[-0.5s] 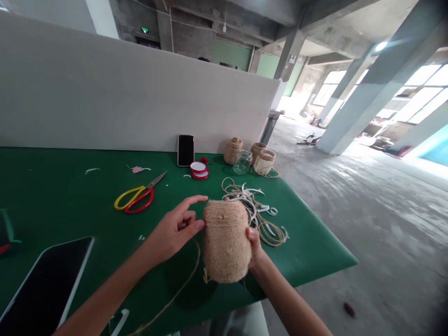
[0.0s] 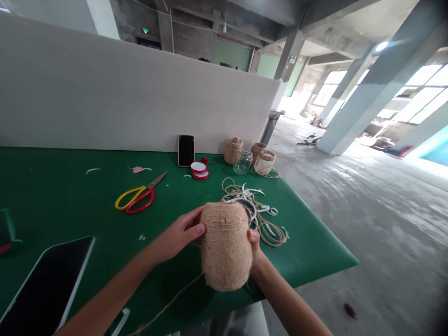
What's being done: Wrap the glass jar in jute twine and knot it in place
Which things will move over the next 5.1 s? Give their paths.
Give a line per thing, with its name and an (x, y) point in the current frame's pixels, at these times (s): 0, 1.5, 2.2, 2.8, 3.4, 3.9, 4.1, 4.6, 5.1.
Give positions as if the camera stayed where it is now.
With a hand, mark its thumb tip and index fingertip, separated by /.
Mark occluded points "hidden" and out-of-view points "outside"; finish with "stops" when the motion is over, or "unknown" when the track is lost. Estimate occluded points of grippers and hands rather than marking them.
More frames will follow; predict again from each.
large twine-wrapped jar: (226, 245) (214, 229) (217, 232) (206, 227) (197, 218) stops
long strand of jute twine: (183, 289) (171, 276) stops
left hand: (210, 223)/(216, 206) (192, 215)/(192, 219) (201, 213)/(198, 218) (191, 216)/(185, 221) (186, 206)/(181, 212) (186, 206)/(181, 213) stops
right hand: (247, 230)/(217, 218) (220, 226)/(216, 212) (229, 229)/(218, 211) (220, 233)/(204, 210) (207, 216)/(211, 188) (200, 215)/(197, 192) (201, 215)/(198, 194) (196, 215)/(195, 195) (195, 220)/(204, 187)

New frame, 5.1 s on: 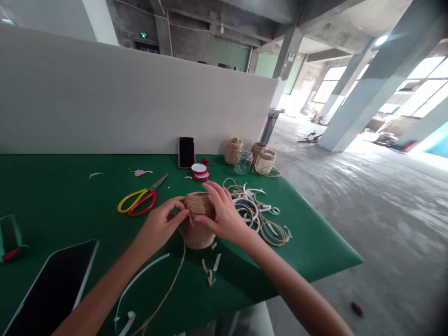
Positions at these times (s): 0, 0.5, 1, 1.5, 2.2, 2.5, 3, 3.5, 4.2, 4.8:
right hand: (196, 221)/(205, 188) (196, 232)/(217, 193) (198, 233)/(215, 195) (200, 237)/(214, 195) (209, 218)/(206, 221) (212, 214)/(210, 218) (211, 213)/(213, 207) (207, 215)/(210, 195) (212, 210)/(214, 193) (206, 214)/(216, 188)

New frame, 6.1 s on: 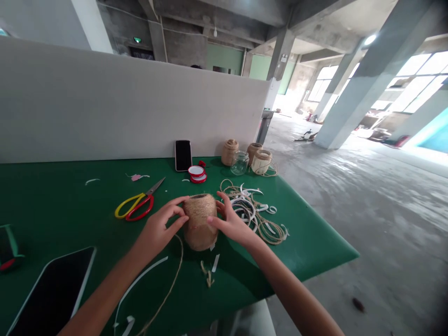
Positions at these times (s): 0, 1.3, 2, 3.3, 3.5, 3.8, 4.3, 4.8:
large twine-wrapped jar: (201, 222) (204, 224) (206, 223) (207, 222) (206, 222) (201, 212) (198, 212) (197, 210)
left hand: (187, 216)/(184, 220) (189, 218)/(187, 221) (196, 215)/(203, 203) (191, 216)/(192, 217) (192, 213)/(191, 217) (186, 211)/(186, 215) (181, 217)/(180, 220) (177, 219)/(178, 217)
right hand: (208, 219)/(216, 192) (203, 232)/(219, 193) (208, 228)/(217, 192) (208, 225)/(217, 191) (207, 227)/(217, 191) (201, 226)/(215, 185) (228, 225)/(229, 195) (244, 225)/(241, 226)

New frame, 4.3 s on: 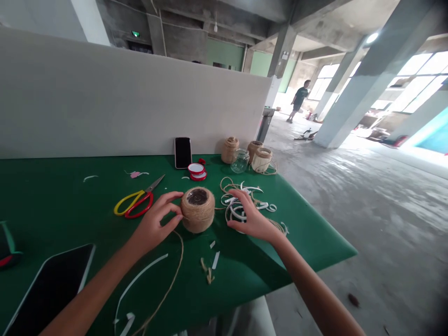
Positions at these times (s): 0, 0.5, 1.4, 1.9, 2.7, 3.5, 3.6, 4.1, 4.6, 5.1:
thin white tape roll: (240, 211) (242, 213) (236, 225) (236, 225) (243, 213) stops
left hand: (181, 215)/(180, 218) (177, 217)/(178, 215) (214, 236)/(219, 236) (218, 241)/(225, 228) (217, 247)/(223, 250) (177, 232)/(176, 236) (180, 233)/(179, 237) (183, 232)/(181, 235) (182, 226)/(184, 231) (185, 222)/(188, 228)
right hand: (228, 223)/(229, 193) (244, 223)/(241, 224) (231, 248)/(226, 244) (232, 240)/(228, 251) (245, 229)/(232, 229) (200, 228)/(194, 224) (195, 226)/(190, 224) (194, 223)/(190, 222) stops

